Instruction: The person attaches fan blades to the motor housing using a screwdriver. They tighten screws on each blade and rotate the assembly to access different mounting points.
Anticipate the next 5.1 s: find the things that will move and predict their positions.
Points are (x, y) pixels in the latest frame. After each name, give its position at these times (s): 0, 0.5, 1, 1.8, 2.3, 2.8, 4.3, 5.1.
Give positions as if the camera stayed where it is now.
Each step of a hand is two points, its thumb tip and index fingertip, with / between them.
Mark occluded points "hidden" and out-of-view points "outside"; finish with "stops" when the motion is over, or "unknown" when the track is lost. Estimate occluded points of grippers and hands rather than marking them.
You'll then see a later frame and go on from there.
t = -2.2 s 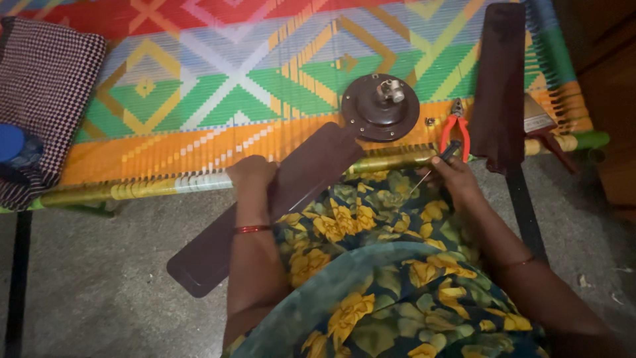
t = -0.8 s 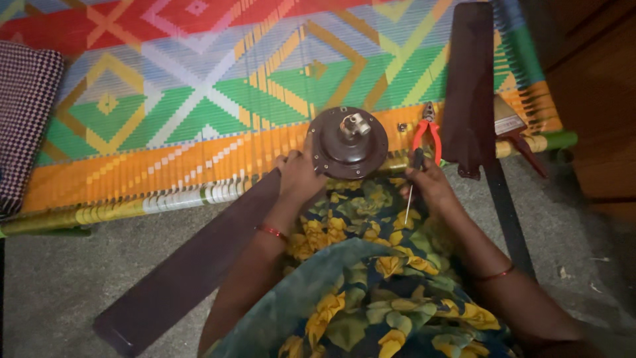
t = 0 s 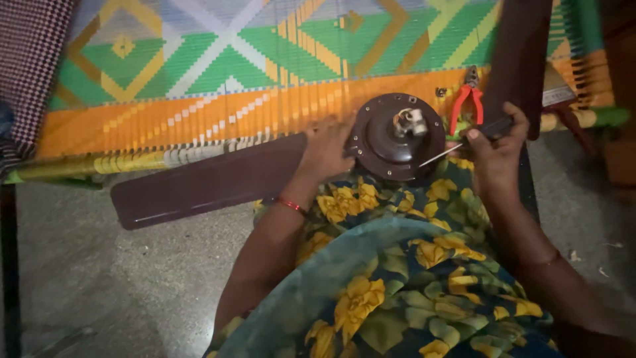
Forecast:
dark brown fan blade: (227, 179) (226, 193) (215, 200) (214, 190) (210, 191) (215, 188) (220, 190) (219, 175)
round brown fan motor housing: (397, 137) (385, 125) (386, 124) (390, 129) (389, 128) (390, 132) (400, 126) (406, 138)
black-handled screwdriver: (471, 140) (394, 127) (375, 133) (379, 147) (377, 152) (400, 121) (362, 156) (482, 128)
left hand: (353, 161)/(353, 110) (351, 155)/(343, 134) (353, 156)/(343, 131) (351, 161)/(344, 136) (356, 158)/(345, 134) (360, 158)/(346, 134) (364, 154)/(351, 132) (359, 162)/(351, 136)
right hand: (472, 132)/(506, 105) (395, 126)/(409, 110) (386, 131)/(396, 116) (377, 150)/(380, 140) (370, 150)/(382, 143) (408, 119)/(424, 105) (366, 166)/(365, 155) (468, 132)/(477, 118)

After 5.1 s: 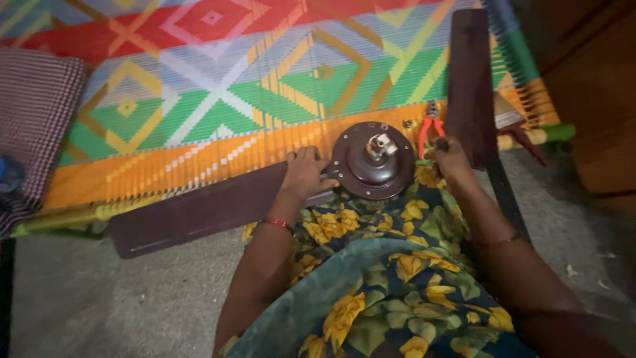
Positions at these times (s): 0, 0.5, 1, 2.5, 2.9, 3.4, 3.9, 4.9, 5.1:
dark brown fan blade: (213, 209) (220, 211) (221, 173) (216, 153) (221, 140) (219, 132) (217, 106) (263, 54) (275, 47)
round brown fan motor housing: (373, 161) (369, 158) (365, 162) (350, 137) (351, 135) (348, 131) (349, 131) (345, 135) (344, 138)
black-handled screwdriver: (441, 148) (415, 160) (413, 185) (389, 152) (388, 160) (386, 150) (386, 157) (391, 179) (390, 188)
left hand: (337, 187)/(328, 166) (335, 186)/(325, 157) (324, 168)/(324, 155) (308, 157)/(306, 138) (303, 146)/(304, 130) (306, 150)/(300, 149) (284, 134)/(272, 131) (296, 118)/(286, 109) (301, 121)/(293, 115)
right hand: (430, 153)/(436, 141) (401, 166)/(414, 145) (395, 181)/(421, 154) (375, 159)/(385, 137) (375, 160)/(387, 140) (373, 154)/(386, 134) (371, 161)/(386, 144) (379, 155)/(380, 161) (375, 164)/(378, 169)

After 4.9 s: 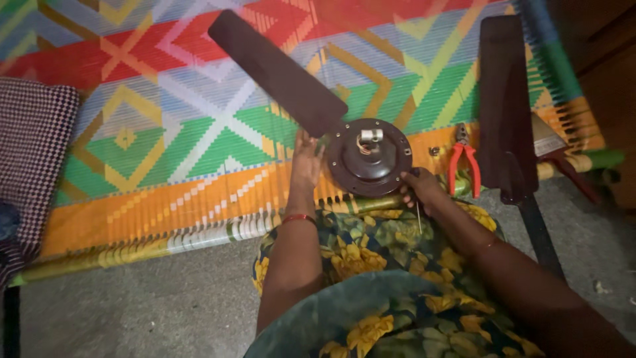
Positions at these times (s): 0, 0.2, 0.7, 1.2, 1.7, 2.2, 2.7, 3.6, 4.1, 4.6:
dark brown fan blade: (278, 74) (290, 65) (319, 59) stops
round brown fan motor housing: (370, 158) (368, 161) (388, 156) stops
black-handled screwdriver: (416, 197) (415, 208) (457, 189) hidden hidden hidden hidden hidden (550, 186) (576, 148)
dark brown fan blade: (507, 105) (507, 105) (507, 105) (506, 102) (507, 97) (518, 91) (516, 93) (522, 90) (539, 89) (439, 76)
left hand: (314, 137)/(302, 125) (319, 139)/(309, 129) (318, 136)/(315, 130) (313, 140)/(308, 132) (317, 152)/(313, 141) (319, 158)/(317, 147) (323, 164)/(324, 155) (327, 164)/(327, 157) (330, 161)/(329, 154) (372, 169)/(376, 147)
right hand: (403, 173)/(403, 178) (399, 182)/(402, 187) (444, 160)/(445, 161) (519, 179)/(527, 175) (511, 171)/(519, 169) (498, 169)/(530, 163) (500, 174)/(542, 146) (515, 160)/(552, 147) (558, 143)/(559, 149) (563, 150)/(552, 142)

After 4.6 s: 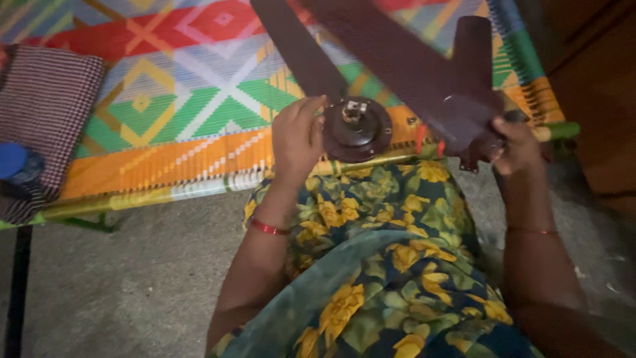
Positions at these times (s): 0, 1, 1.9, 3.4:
dark brown fan blade: (298, 45) (298, 45) (298, 45) (358, 15)
black-handled screwdriver: (512, 124) hidden hidden (389, 158)
dark brown fan blade: (397, 62) (257, 214) (246, 229) (289, 176)
left hand: (320, 119)/(322, 99) (292, 137)/(289, 136) (288, 155)/(287, 155) (321, 113)/(320, 117)
right hand: (501, 126)/(493, 121) (417, 147)/(445, 134) (405, 131)/(419, 117) (377, 146)/(376, 146)

